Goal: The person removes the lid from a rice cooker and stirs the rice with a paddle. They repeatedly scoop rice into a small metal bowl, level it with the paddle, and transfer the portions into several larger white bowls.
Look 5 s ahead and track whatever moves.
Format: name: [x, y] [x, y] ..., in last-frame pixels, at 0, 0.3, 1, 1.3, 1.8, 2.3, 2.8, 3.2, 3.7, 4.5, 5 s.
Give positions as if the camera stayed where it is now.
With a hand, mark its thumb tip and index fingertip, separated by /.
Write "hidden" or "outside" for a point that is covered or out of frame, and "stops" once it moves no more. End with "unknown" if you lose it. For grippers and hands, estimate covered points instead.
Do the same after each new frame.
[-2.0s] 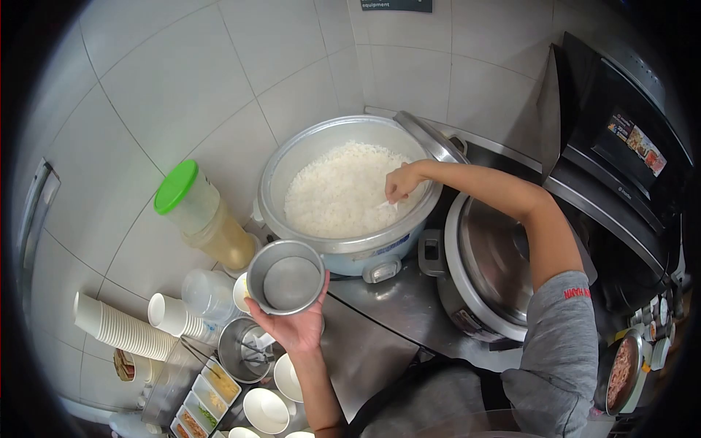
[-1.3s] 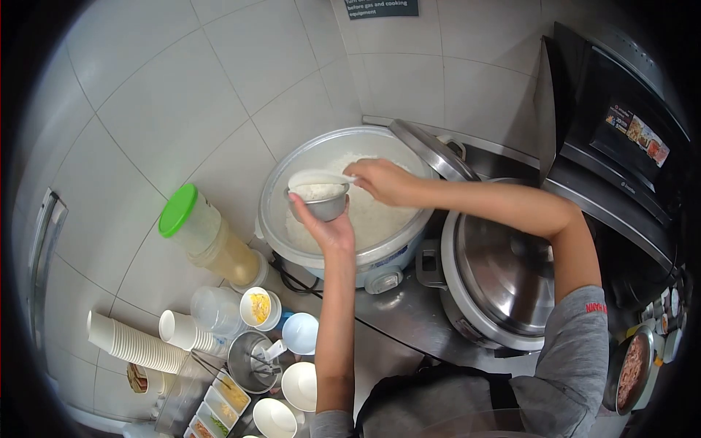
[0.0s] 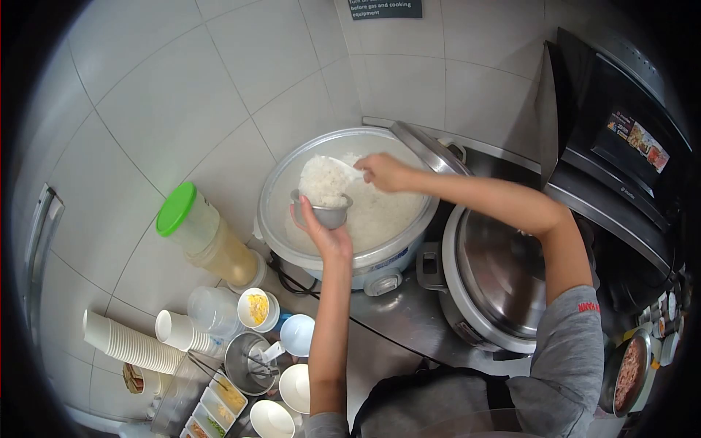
white plastic rice paddle: [343, 171] [330, 182] [317, 190] [312, 190] [288, 206] [217, 357] outside outside outside outside outside
small metal bowl: [322, 209] [320, 199] [309, 208] [305, 205] [281, 219] [219, 357] outside outside outside outside outside
left hand: [303, 200]/[301, 196] [285, 188]/[303, 179] [269, 203]/[301, 189] [271, 207]/[292, 185] [250, 230]/[258, 203] [202, 375]/[198, 347] outside outside outside outside outside
right hand: [366, 175]/[356, 169] [372, 194]/[346, 178] [367, 187]/[334, 186] [360, 190]/[330, 187] [334, 213]/[306, 194] [242, 355]/[229, 354] outside outside outside outside outside

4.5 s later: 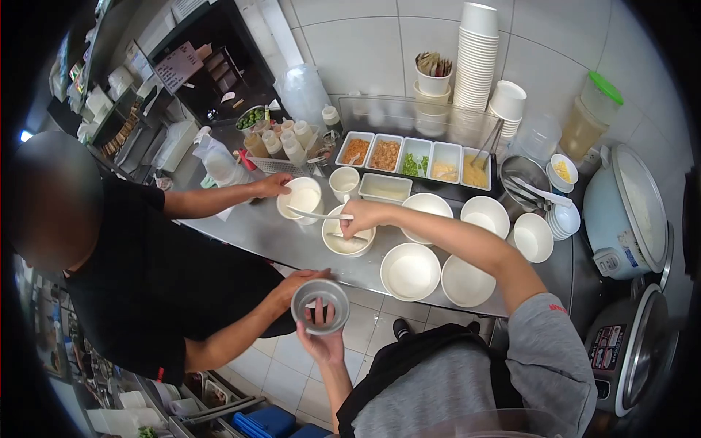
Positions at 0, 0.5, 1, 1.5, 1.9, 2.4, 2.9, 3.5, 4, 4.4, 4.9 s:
white plastic rice paddle: [318, 215] [490, 124] [654, 170] [616, 163] [528, 170] [589, 136] [648, 164] [632, 185] [625, 195] [631, 201] [631, 221]
small metal bowl: [320, 307] [476, 221] [606, 227] [602, 244] [579, 245] [575, 198] [616, 176] [621, 175] [613, 179] [619, 177] [633, 181]
left hand: [297, 324]/[308, 303] [455, 230]/[462, 205] [592, 217]/[600, 210] [590, 225]/[598, 224] [563, 230]/[572, 224] [563, 188]/[570, 184] [609, 165]/[615, 160] [614, 157]/[622, 157] [609, 167]/[610, 163] [612, 163]/[613, 160] [627, 161]/[630, 164]
right hand: [349, 241]/[349, 234] [510, 174]/[506, 152] [660, 197]/[661, 187] [629, 177]/[626, 169] [538, 173]/[536, 169] [604, 146]/[599, 141] [658, 179]/[656, 178] [641, 190]/[640, 189] [633, 199]/[631, 199] [640, 211]/[638, 213] [635, 228]/[633, 229]

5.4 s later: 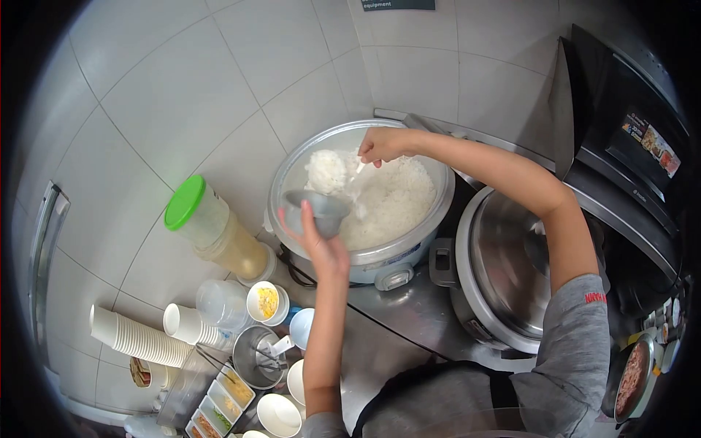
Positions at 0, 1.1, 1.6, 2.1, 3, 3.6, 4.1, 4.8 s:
white plastic rice paddle: [348, 172] [362, 234] [351, 169] [355, 182] [362, 166] [319, 202] [297, 254] [361, 349]
small metal bowl: [315, 214] [285, 226] [318, 220] [314, 217] [330, 218] [316, 222] [285, 328] [368, 388]
left hand: [301, 205]/[287, 204] [241, 248]/[270, 218] [286, 223]/[302, 204] [268, 227]/[297, 203] [290, 218]/[314, 201] [270, 223]/[308, 193] [247, 303]/[274, 258] [357, 368]/[353, 356]
right hand: [364, 162]/[363, 164] [372, 226]/[377, 223] [369, 167]/[370, 166] [377, 171]/[369, 168] [386, 169]/[383, 168] [374, 197]/[341, 193] [358, 251]/[322, 244] [381, 357]/[366, 344]

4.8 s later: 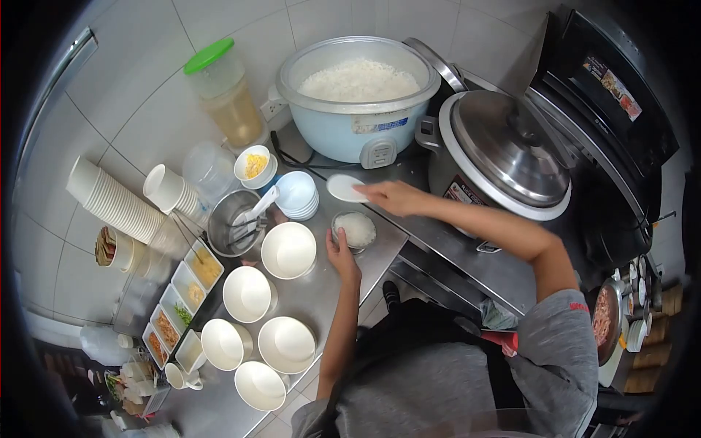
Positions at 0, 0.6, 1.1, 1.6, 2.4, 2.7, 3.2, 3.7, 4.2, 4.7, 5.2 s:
white plastic rice paddle: [350, 189] [351, 234] [370, 219] [355, 224] [352, 234] [354, 234] [366, 196] [279, 247] [255, 258] [203, 299] [212, 351]
small metal bowl: [354, 231] [349, 239] [349, 239] [349, 239] [349, 239] [349, 239] [339, 249] [205, 369] [218, 347] [216, 345] outside
left hand: [338, 231]/[333, 226] [336, 251]/[328, 244] [351, 260]/[339, 256] [336, 243]/[340, 253] [338, 248]/[340, 257] [339, 248]/[340, 255] [338, 255]/[333, 258] [194, 376]/[186, 352] [228, 340]/[215, 338] [232, 333]/[226, 335] outside/[198, 437]
right hand: [369, 197]/[355, 187] [365, 241]/[355, 231] [382, 230]/[375, 220] [371, 233]/[363, 224] [363, 243]/[357, 231] [369, 244]/[363, 232] [365, 213]/[372, 223] [285, 269]/[276, 276] [264, 281]/[256, 290] [219, 320]/[214, 325] [227, 349]/[228, 347]

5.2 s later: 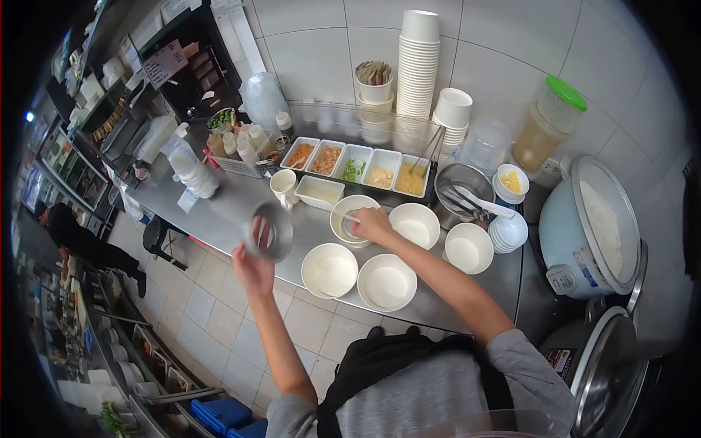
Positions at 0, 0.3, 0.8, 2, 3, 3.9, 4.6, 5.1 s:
white plastic rice paddle: [346, 216] [333, 221] [325, 179] [493, 142] [484, 163] [468, 189] [486, 160] [490, 158]
small metal bowl: [268, 232] [277, 282] [328, 240] [455, 178] [462, 186] [449, 161] [449, 164] [465, 169]
white paper bowl: [355, 221] [355, 221] [355, 221] [278, 189] [251, 211] stops
left hand: [240, 242]/[255, 229] [249, 293]/[267, 284] [304, 246]/[320, 234] [247, 199]/[253, 204] [406, 190]/[404, 187] [435, 154]/[423, 149] [433, 154]/[425, 145] [446, 162]/[442, 151]
right hand: [355, 230]/[358, 229] [350, 235]/[354, 229] [337, 216]/[340, 215] [477, 171]/[483, 172] [496, 182]/[498, 177] [481, 181]/[480, 181] [505, 164]/[506, 163] [508, 158]/[508, 157]

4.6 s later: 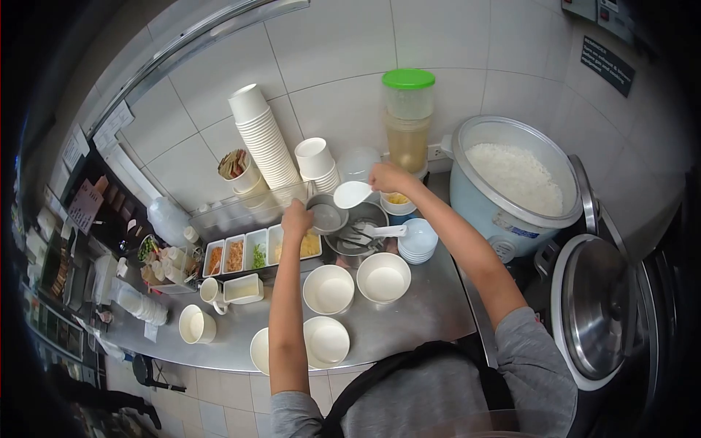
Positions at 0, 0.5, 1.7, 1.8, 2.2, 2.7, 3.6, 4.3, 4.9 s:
white plastic rice paddle: [355, 193] [345, 196] [347, 207] [344, 203] [351, 188] [414, 118] [530, 198] [532, 204] [537, 160]
small metal bowl: [325, 215] [340, 212] [339, 210] [337, 206] [323, 206] [399, 160] hidden [481, 182] [510, 158]
left hand: [308, 213]/[299, 208] [321, 215]/[313, 207] [325, 222]/[318, 217] [322, 218]/[315, 214] [312, 219]/[307, 217] [366, 176]/[388, 146] unknown
right hand: [374, 187]/[375, 184] [362, 185]/[362, 184] [371, 209]/[366, 201] [370, 204]/[364, 196] [366, 202]/[370, 189] [434, 150]/[440, 157] [542, 193]/[542, 194] [542, 207]/[544, 208] [547, 162]/[545, 166]

